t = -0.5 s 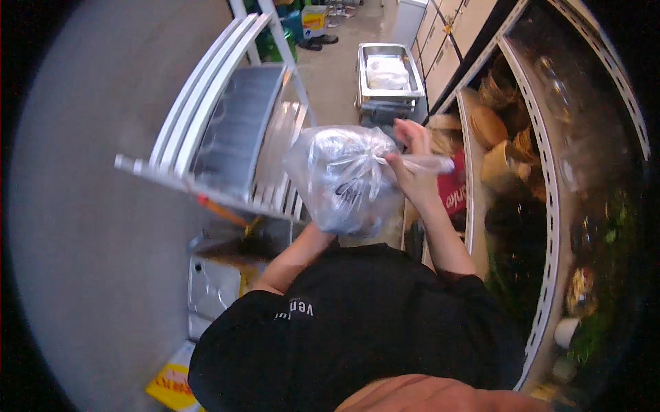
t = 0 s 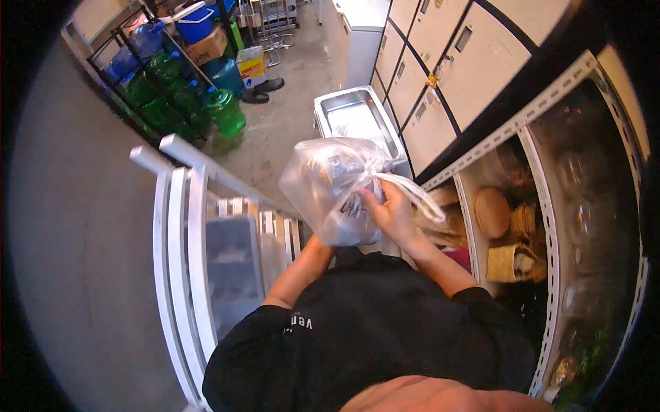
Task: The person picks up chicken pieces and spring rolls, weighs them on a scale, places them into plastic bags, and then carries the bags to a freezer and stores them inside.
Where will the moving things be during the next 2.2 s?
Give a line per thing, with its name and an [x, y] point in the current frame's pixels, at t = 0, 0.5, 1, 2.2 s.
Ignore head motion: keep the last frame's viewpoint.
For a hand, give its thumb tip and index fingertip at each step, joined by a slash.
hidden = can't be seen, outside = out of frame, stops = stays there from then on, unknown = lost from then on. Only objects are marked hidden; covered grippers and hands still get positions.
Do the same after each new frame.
knotted clear plastic bag of food: [335, 190] [302, 81] [296, 52] [346, 16]
left hand: [339, 189]/[354, 177] [311, 83]/[322, 80] [284, 56]/[293, 62] [337, 21]/[343, 20]
right hand: [363, 193]/[368, 180] [319, 65]/[329, 67] [308, 30]/[310, 43] [361, 6]/[357, 16]

